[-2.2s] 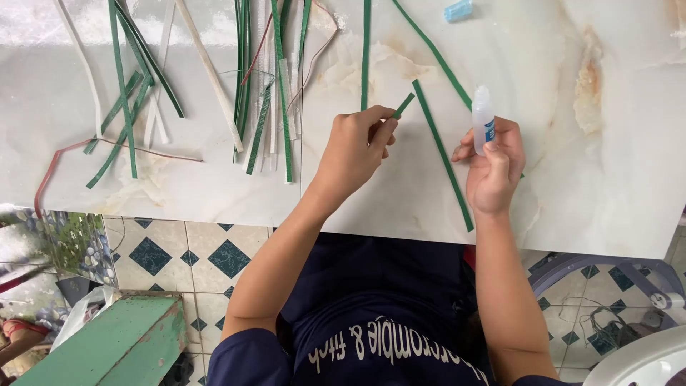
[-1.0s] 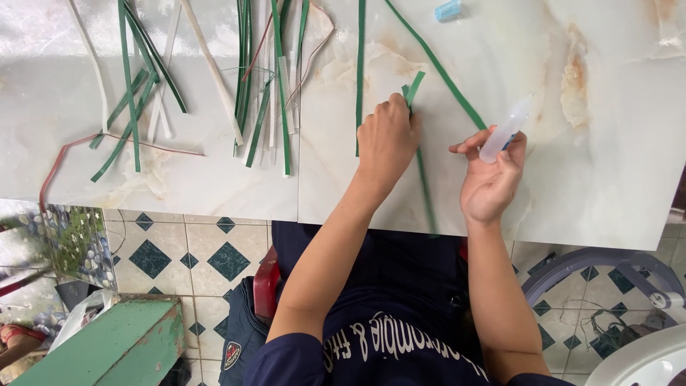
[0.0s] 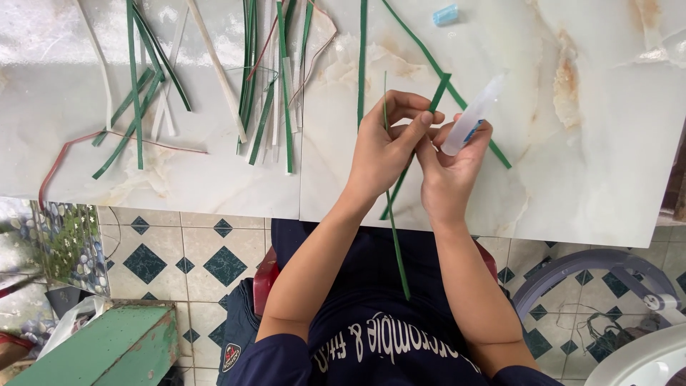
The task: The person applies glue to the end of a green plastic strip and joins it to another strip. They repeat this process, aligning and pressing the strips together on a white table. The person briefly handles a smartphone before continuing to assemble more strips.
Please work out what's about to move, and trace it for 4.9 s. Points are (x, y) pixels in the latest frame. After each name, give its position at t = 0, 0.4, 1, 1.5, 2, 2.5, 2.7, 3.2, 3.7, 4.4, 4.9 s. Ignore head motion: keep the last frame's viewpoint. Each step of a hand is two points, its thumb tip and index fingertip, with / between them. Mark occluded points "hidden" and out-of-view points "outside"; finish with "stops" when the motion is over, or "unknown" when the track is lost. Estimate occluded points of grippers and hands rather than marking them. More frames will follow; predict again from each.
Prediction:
clear glue bottle with blue label: (473, 116) (522, 124) (544, 157) (538, 166) (532, 105) (534, 103) (540, 104) (570, 104) (566, 102) (572, 105) (573, 105)
green plastic strip: (388, 198) (383, 174) (438, 128) (439, 144) (437, 124) (447, 130) (447, 132) (438, 123) stops
green plastic strip: (414, 148) (461, 141) (480, 152) (473, 163) (454, 144) (451, 148) (457, 142) (454, 142) (449, 147) stops
left hand: (427, 114)/(425, 106) (417, 90)/(448, 84) (473, 106)/(499, 84) (479, 114)/(496, 109) (464, 97)/(474, 99) (473, 110)/(487, 94) (478, 114)/(490, 111) (485, 110)/(485, 118) (487, 108)/(489, 110) stops
right hand: (423, 131)/(457, 120) (461, 132)/(506, 118) (478, 153)/(527, 146) (471, 160)/(515, 157) (521, 134)/(518, 124) (534, 132)/(537, 121) (538, 130)/(544, 116) (567, 125)/(582, 109) (562, 122)/(587, 104) (571, 125)/(595, 108) (571, 127)/(596, 108)

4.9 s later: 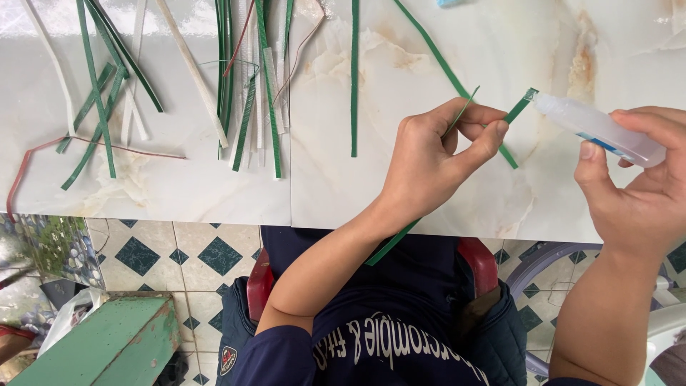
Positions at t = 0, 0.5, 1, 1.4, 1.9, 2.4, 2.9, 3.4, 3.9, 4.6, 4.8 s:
clear glue bottle with blue label: (599, 130) (597, 128) (604, 120) (647, 88) (621, 85) (627, 90) stops
green plastic strip: (443, 139) (441, 139) (441, 140) (440, 137) (439, 131) (443, 141) (410, 210) (411, 204) (412, 195) (412, 203) (414, 204)
green plastic strip: (453, 179) (451, 180) (455, 178) (453, 180) (458, 176) (467, 180) (517, 194) (512, 211) (490, 210) stops
left hand: (499, 129)/(501, 128) (498, 129)/(500, 125) (499, 130)/(503, 126) (498, 128)/(498, 126) (501, 120)/(496, 122) (512, 126)/(509, 123) (459, 128)/(474, 151) (498, 172)/(487, 175) (494, 150)/(495, 134) (492, 150)/(498, 140) (496, 151)/(502, 144)
right hand: (588, 139)/(619, 120) (586, 139)/(616, 120) (591, 131)/(629, 114) (629, 95)/(664, 73) (584, 85)/(622, 86) (468, 166)/(454, 170) (520, 177)/(493, 177) (511, 208)/(477, 201) (487, 208)/(460, 200) stops

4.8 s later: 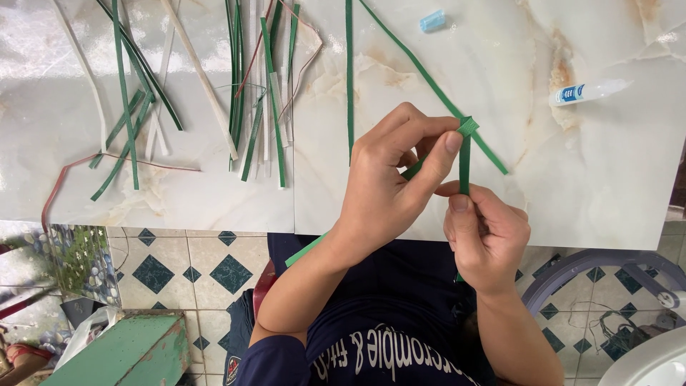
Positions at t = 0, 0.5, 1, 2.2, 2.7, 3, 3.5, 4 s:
green plastic strip: (388, 189) (386, 188) (388, 189) (381, 173) (376, 181) (371, 184) (353, 187) (346, 193)
green plastic strip: (463, 199) (465, 199) (464, 199) (442, 181) (446, 180) (445, 180) (435, 179) (428, 185)
left hand: (452, 137)/(461, 134) (451, 134)/(453, 145) (451, 134)/(457, 148) (426, 125)/(433, 127) (433, 122)/(431, 129) (429, 120)/(426, 133) (416, 120)/(413, 133) (410, 125)/(408, 134)
right hand: (460, 196)/(439, 194) (460, 197)/(439, 195) (458, 197)/(438, 195) (445, 132)/(440, 136) (448, 131)/(445, 137) (446, 133)/(443, 137) (430, 130)/(428, 134) (421, 129)/(418, 135)

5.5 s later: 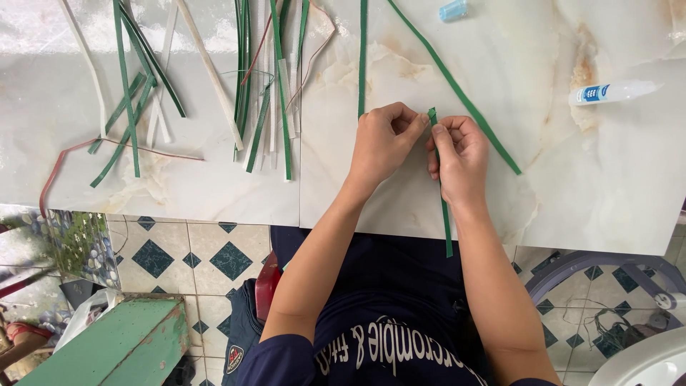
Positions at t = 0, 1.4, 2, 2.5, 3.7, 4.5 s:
green plastic strip: (359, 189) (360, 185) (360, 185) (359, 184) (359, 183) (337, 214)
green plastic strip: (442, 183) (441, 183) (441, 182) (441, 183) (442, 181) (464, 184)
left hand: (423, 121)/(422, 129) (425, 118)/(425, 127) (426, 115)/(424, 125) (426, 118)/(423, 126) (421, 111)/(420, 125) (350, 147)/(373, 185)
right hand: (439, 126)/(434, 131) (439, 124)/(434, 130) (438, 125)/(435, 130) (439, 125)/(436, 130) (438, 124)/(435, 129) (486, 144)/(483, 145)

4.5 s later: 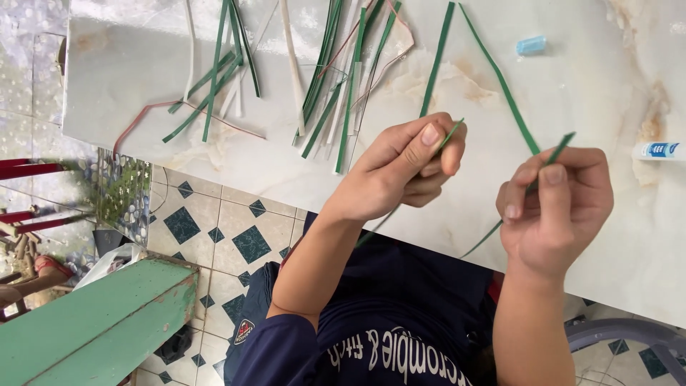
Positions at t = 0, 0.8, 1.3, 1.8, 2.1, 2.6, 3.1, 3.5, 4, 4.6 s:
green plastic strip: (409, 191) (411, 188) (390, 186) (384, 183) (381, 189) (401, 167) (378, 208) (371, 219) (384, 210) (391, 204)
green plastic strip: (521, 199) (522, 214) (510, 207) (507, 202) (508, 204) (528, 201) (559, 220) (549, 224) (559, 217) (553, 209)
left hand: (439, 132)/(448, 171) (481, 172)/(486, 166) (485, 159)/(481, 164) (484, 149)/(474, 159) (488, 159)/(481, 171) (425, 122)/(446, 139) (378, 128)/(379, 182) (373, 148)/(363, 200) (371, 153)/(367, 206) (388, 136)/(382, 192)
right hand: (553, 163)/(548, 166) (539, 177)/(544, 183) (516, 173)/(522, 174) (510, 174)/(515, 170) (510, 172)/(515, 170) (553, 172)/(553, 170) (619, 194)/(611, 188) (617, 199)/(606, 194) (602, 194)/(602, 191) (596, 186)/(591, 188)

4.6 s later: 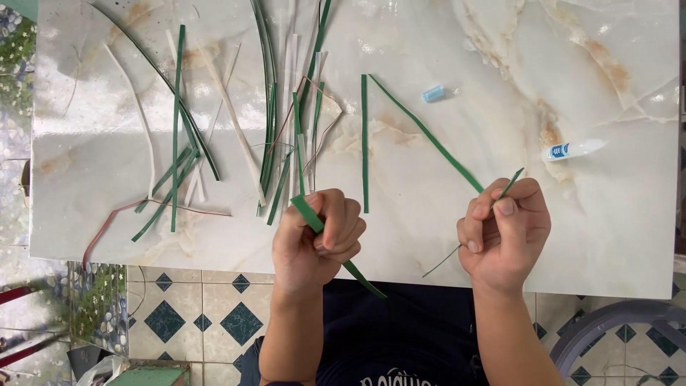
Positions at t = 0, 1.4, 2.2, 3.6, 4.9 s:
green plastic strip: (337, 253) (353, 259) (280, 288) (295, 277) (351, 149)
green plastic strip: (478, 223) (442, 257) (519, 270) (472, 250) (386, 178)
left hand: (320, 198)/(327, 244) (327, 205)/(346, 238) (281, 264)/(290, 283) (309, 235)/(318, 231) (354, 194)/(338, 175)
right hand: (502, 198)/(499, 200) (458, 236)/(444, 237) (516, 266)/(520, 265) (463, 233)/(477, 227) (416, 186)/(415, 174)

